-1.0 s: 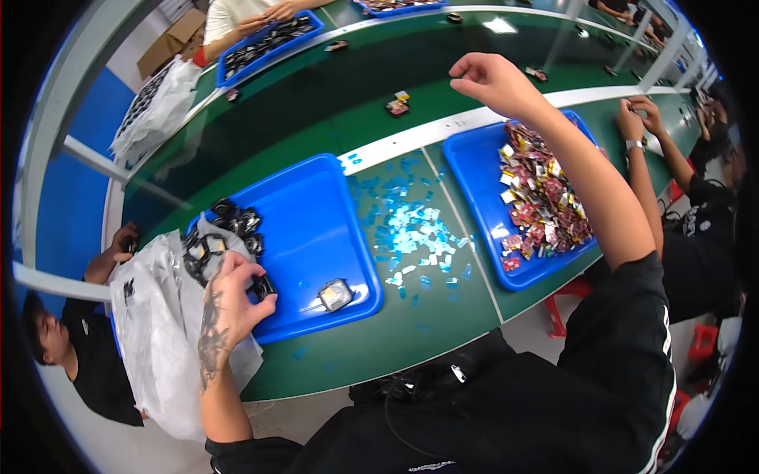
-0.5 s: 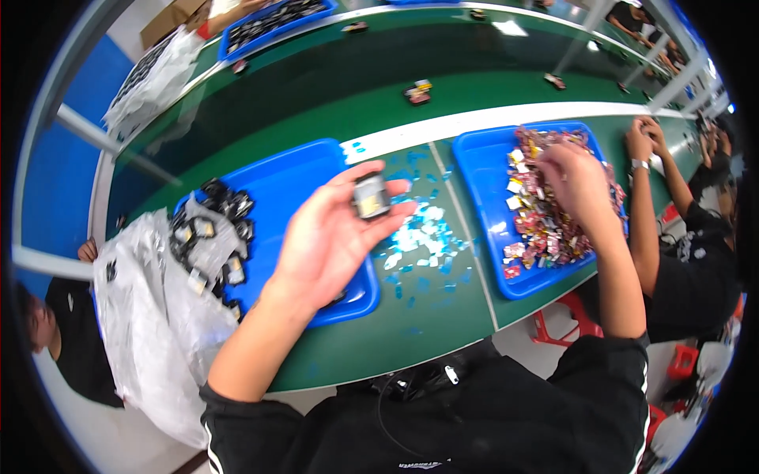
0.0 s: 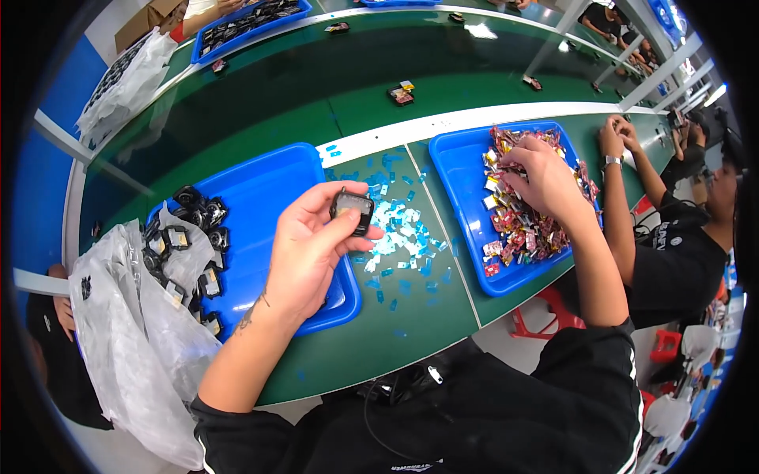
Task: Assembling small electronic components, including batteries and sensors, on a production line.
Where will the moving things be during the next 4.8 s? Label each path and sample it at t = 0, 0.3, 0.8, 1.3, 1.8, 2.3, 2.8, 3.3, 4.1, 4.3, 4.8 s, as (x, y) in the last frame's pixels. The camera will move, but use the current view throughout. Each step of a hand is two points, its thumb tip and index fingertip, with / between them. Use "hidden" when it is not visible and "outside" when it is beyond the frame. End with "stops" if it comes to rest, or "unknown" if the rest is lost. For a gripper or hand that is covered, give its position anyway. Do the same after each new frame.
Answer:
black square watch case: (351, 213) (339, 203) (342, 209) (357, 218) (362, 219) (367, 224) (401, 230) (386, 235) (379, 220) (387, 219) (403, 222)
red circuit board with wired battery: hidden hidden hidden hidden hidden (539, 208) (430, 280) (407, 264) (433, 262) (410, 254) (407, 258)
left hand: (357, 211)/(358, 191) (345, 197)/(346, 183) (345, 203)/(356, 194) (355, 207)/(370, 197) (365, 214)/(373, 190) (373, 222)/(380, 192) (431, 287)/(434, 256) (411, 269)/(410, 256) (413, 265)/(428, 243) (390, 242)/(390, 181) (396, 255)/(399, 195)
right hand: (509, 174)/(509, 163) (495, 160)/(491, 139) (507, 208)/(505, 187) (525, 175)/(527, 174) (503, 196)/(501, 185) (532, 188)/(533, 180) (460, 269)/(472, 259) (429, 273)/(438, 267) (461, 257)/(470, 241) (427, 241)/(426, 229) (410, 241)/(409, 232)

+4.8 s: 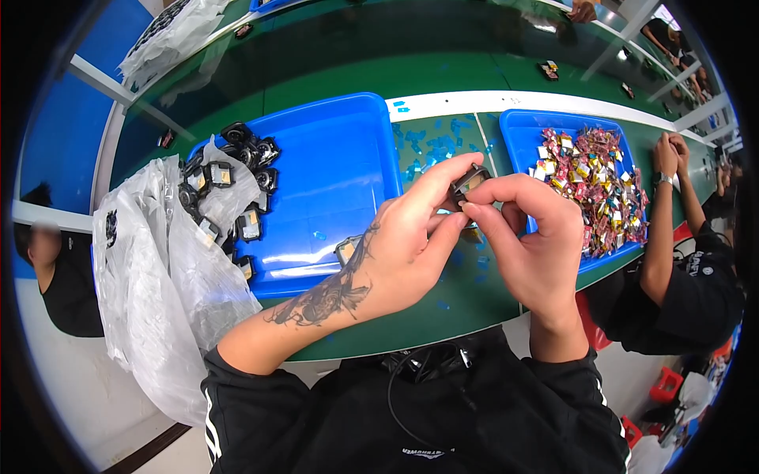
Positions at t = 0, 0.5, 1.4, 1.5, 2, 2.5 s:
black square watch case: (472, 187) (481, 199) (469, 189) (467, 198) (460, 223) (477, 225)
red circuit board with wired battery: (471, 225) (472, 235) (482, 225) (484, 230) (483, 240) (479, 234)
left hand: (460, 221)/(472, 159) (459, 225)/(477, 162) (461, 226)/(491, 193) (460, 226)/(485, 203) (476, 252)/(480, 238) (478, 249)/(486, 193)
right hand: (476, 209)/(479, 198) (474, 206)/(509, 193) (500, 228)/(503, 212) (499, 232)/(500, 216) (506, 252)/(505, 237) (493, 243)/(517, 209)

